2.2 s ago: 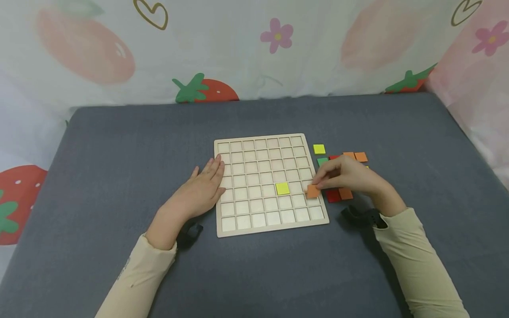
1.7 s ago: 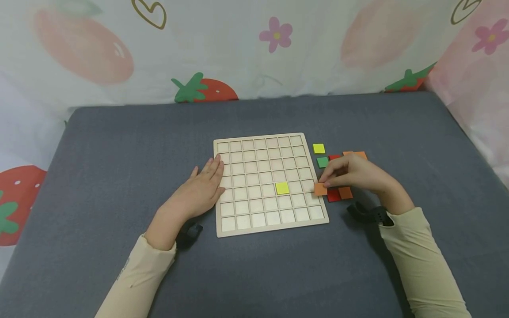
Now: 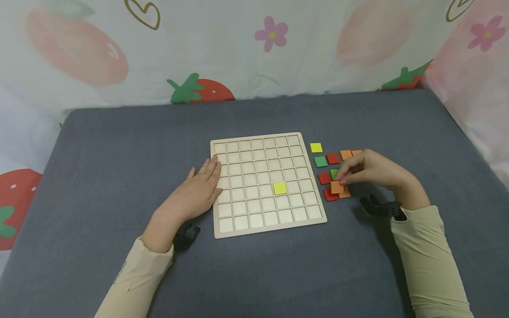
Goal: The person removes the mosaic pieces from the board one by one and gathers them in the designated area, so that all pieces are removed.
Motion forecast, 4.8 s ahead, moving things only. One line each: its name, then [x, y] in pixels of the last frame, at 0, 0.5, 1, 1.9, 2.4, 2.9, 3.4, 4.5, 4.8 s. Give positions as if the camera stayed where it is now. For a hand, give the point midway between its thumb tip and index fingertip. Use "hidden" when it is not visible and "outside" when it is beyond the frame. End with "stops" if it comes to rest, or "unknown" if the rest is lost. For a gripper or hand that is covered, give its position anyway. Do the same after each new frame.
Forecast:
orange square mosaic tile: [336, 187] [344, 186] [351, 188] [356, 188] stops
right hand: [329, 181] [336, 179] [341, 180] [346, 180] [347, 180] [347, 178] [337, 173] [316, 176] [310, 177]

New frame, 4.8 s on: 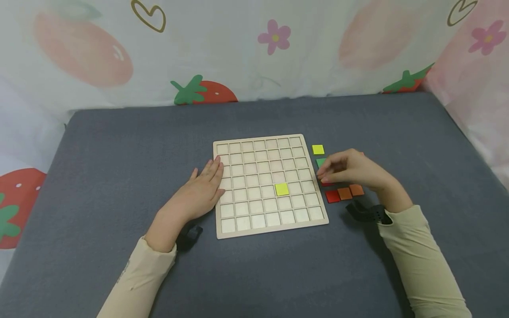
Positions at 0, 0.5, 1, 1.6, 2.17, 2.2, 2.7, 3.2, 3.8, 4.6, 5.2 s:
right hand: [312, 178] [302, 180] [292, 180] [282, 183] stops

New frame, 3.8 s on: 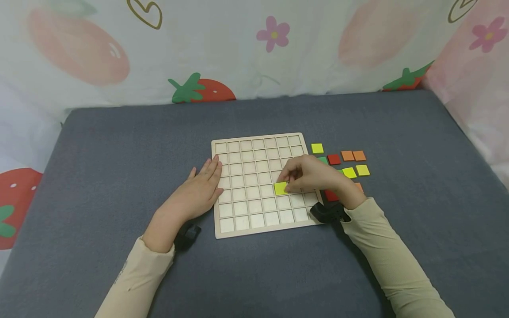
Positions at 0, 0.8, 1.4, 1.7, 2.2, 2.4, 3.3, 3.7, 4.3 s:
yellow square mosaic tile: [281, 188] [281, 188] [281, 189] [282, 190] [287, 190] [293, 191] [316, 190] [323, 190] [331, 190]
right hand: [278, 186] [277, 187] [279, 185] [279, 185] [284, 185] [290, 186] [310, 185] [317, 185] [324, 185]

